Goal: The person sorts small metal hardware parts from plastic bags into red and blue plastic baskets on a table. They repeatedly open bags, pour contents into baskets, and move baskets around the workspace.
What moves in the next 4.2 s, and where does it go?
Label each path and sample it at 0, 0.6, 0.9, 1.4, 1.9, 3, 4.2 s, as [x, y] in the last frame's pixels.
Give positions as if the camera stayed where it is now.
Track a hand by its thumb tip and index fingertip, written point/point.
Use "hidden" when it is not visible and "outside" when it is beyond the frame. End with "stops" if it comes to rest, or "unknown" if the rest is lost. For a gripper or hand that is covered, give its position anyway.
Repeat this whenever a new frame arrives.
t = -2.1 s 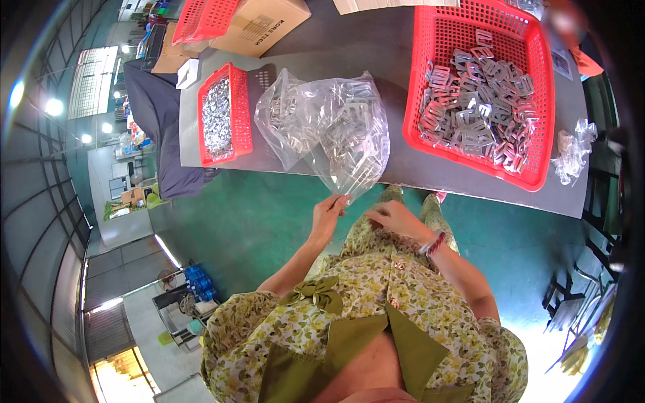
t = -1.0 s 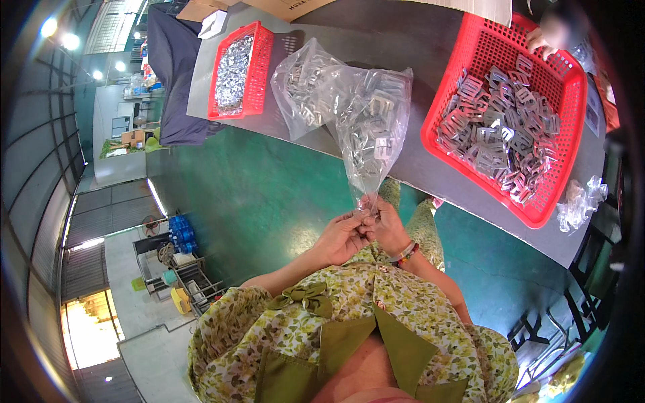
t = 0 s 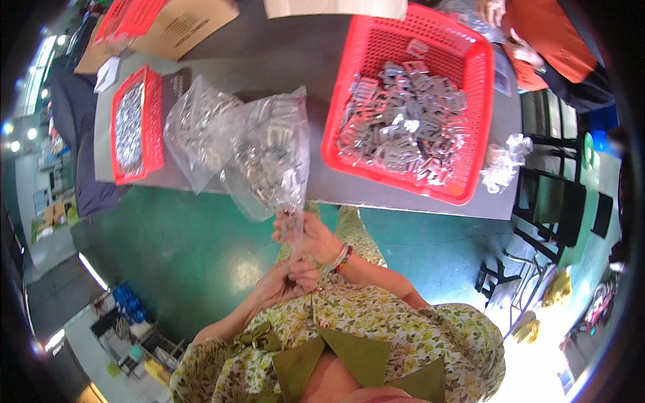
torn strip of clear plastic: [296, 242] [243, 195] [188, 116] [59, 77] [370, 46] [389, 91] [288, 241]
left hand: [297, 253]/[292, 263] [226, 210]/[226, 207] [146, 92]/[138, 102] [37, 101]/[46, 103] [274, 106]/[298, 45] [89, 35]/[84, 19] [257, 231]/[253, 206]
right hand: [296, 209]/[279, 212] [301, 195]/[295, 199] [318, 199]/[314, 207] [317, 222]/[311, 232] [373, 18]/[313, 28] [435, 79]/[437, 54] [266, 242]/[257, 221]

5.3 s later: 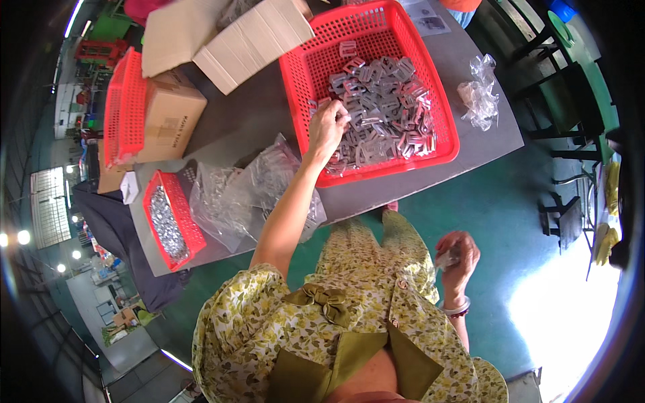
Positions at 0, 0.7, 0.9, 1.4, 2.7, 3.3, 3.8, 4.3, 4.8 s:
clear plastic bag of metal buckles: [215, 205] [215, 205] [215, 205] [215, 205] [221, 202] [240, 192] [215, 206] [220, 203] [232, 199]
torn strip of clear plastic: [446, 259] [420, 224] [418, 233] [400, 256] hidden hidden hidden hidden hidden
left hand: [348, 116]/[344, 114] [347, 102]/[354, 106] [348, 109]/[353, 114] [358, 118]/[362, 116] [199, 198]/[197, 198] [239, 187]/[231, 175] [204, 199]/[206, 200] [199, 192]/[186, 181] [210, 206]/[206, 200]
right hand: [466, 239]/[447, 246] [403, 206]/[408, 216] [405, 214]/[409, 226] [380, 233]/[392, 236] [254, 211]/[267, 220] [228, 204]/[241, 196] [236, 209]/[248, 220] [236, 244]/[262, 241] [241, 209]/[253, 206]

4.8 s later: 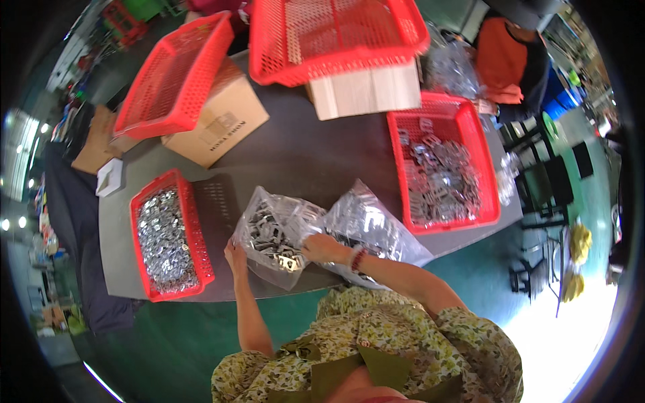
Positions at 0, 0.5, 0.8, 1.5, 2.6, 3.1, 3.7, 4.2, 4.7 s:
clear plastic bag of metal buckles: [371, 230] [371, 230] [371, 230] [356, 243] [367, 247] [368, 251] [396, 236] stops
clear plastic bag of metal buckles: [274, 237] [278, 267] [270, 276] [279, 274] [284, 269] [282, 268] [292, 273] [287, 286] outside
large red plastic basket: [336, 32] [336, 32] [336, 32] [336, 32] [336, 32] [336, 32] [336, 32] [317, 128] [272, 236]
left hand: [234, 239]/[228, 230] [252, 271]/[239, 241] [255, 289]/[237, 263] [272, 268]/[272, 263] [278, 262]/[275, 258] [276, 264]/[274, 255] [283, 269]/[286, 263] [259, 305]/[262, 299] outside
right hand: [301, 250]/[309, 249] [296, 270]/[305, 271] [277, 278]/[285, 279] [385, 257]/[386, 251] [403, 227]/[402, 232] [403, 259]/[398, 261] [395, 178]/[414, 161] [383, 159]/[387, 165] [396, 237]/[381, 227]

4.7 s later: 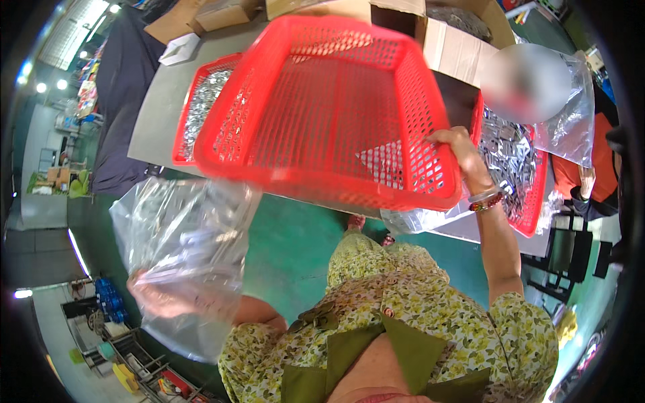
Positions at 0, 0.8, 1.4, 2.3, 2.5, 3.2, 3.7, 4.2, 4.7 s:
clear plastic bag of metal buckles: [186, 257] [165, 300] [346, 131] [323, 103] [318, 106] [306, 140] [303, 134] [299, 92] [429, 55]
large red plastic basket: [328, 116] [336, 126] [334, 120] stops
left hand: [142, 280]/[141, 269] [111, 304]/[115, 291] [324, 113]/[329, 116] [305, 89]/[316, 90] [310, 90]/[320, 92] [306, 119]/[308, 120] [289, 107]/[294, 69] [219, 57]/[226, 61] [389, 43]/[389, 27]
right hand: [441, 146]/[429, 140] [360, 178]/[366, 178] [412, 146]/[395, 166] [338, 112]/[342, 131] [336, 99]/[339, 124] [320, 54]/[294, 72] [272, 40]/[276, 72] [500, 138]/[497, 137] [423, 233]/[434, 229]

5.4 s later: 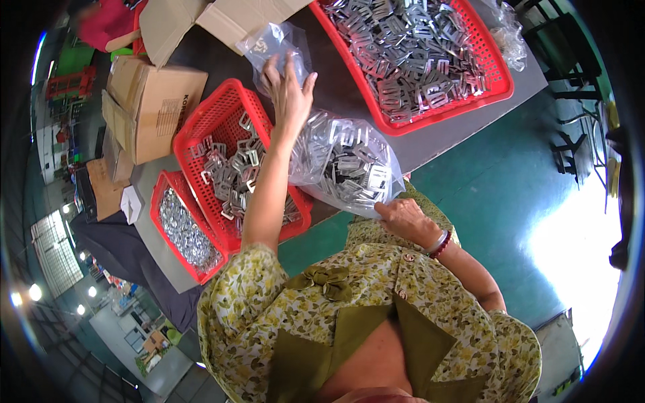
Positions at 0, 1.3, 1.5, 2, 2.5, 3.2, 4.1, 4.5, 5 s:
clear plastic bag of metal buckles: [277, 56] [274, 77] stops
torn strip of clear plastic: hidden hidden hidden hidden hidden [271, 216] [299, 234] hidden hidden
flat slotted metal buckle: hidden [246, 215] [243, 213] [243, 219] [235, 230] [213, 251] [256, 220] hidden hidden
flat slotted metal buckle: hidden hidden [272, 193] [266, 191] [253, 206] [246, 208] [282, 227] hidden hidden
left hand: [313, 74]/[294, 55] [243, 215]/[239, 203] [242, 219]/[237, 207] [239, 217]/[239, 201] [226, 225]/[231, 214] [205, 249]/[208, 237] [246, 219]/[250, 209] [238, 188]/[215, 170] [307, 146]/[305, 138]
right hand: [382, 216]/[384, 212] [369, 202]/[360, 183] [283, 194]/[282, 181] [265, 187]/[275, 185] [253, 196]/[267, 198] [250, 208]/[250, 205] [266, 222]/[265, 226] [396, 213]/[394, 188] [384, 183]/[392, 192]

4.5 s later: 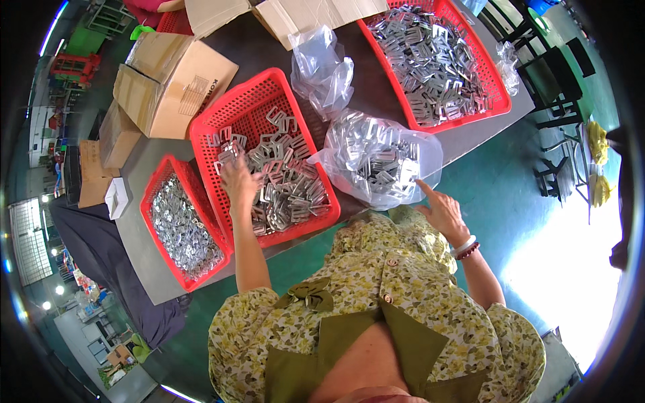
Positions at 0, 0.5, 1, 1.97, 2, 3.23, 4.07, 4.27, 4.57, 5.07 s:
clear plastic bag of metal buckles: [381, 159] [377, 153] [395, 186] [286, 183] [289, 180] [241, 156] [209, 153] [174, 146] [159, 165] [436, 133]
left hand: [259, 176]/[241, 152] [338, 143]/[336, 137] [352, 223]/[344, 227] [236, 179]/[237, 174] [236, 176]/[239, 172] [241, 213]/[235, 204] [154, 197]/[151, 198] [115, 198]/[116, 194] [97, 154]/[106, 127] [218, 164]/[206, 154]
right hand: [419, 206]/[418, 182] [407, 181]/[413, 191] [473, 170]/[486, 167] [308, 138]/[316, 122] [311, 136]/[321, 117] [264, 147]/[269, 146] [274, 57]/[261, 54] [244, 30]/[244, 31] [100, 70]/[118, 31] [452, 80]/[450, 66]

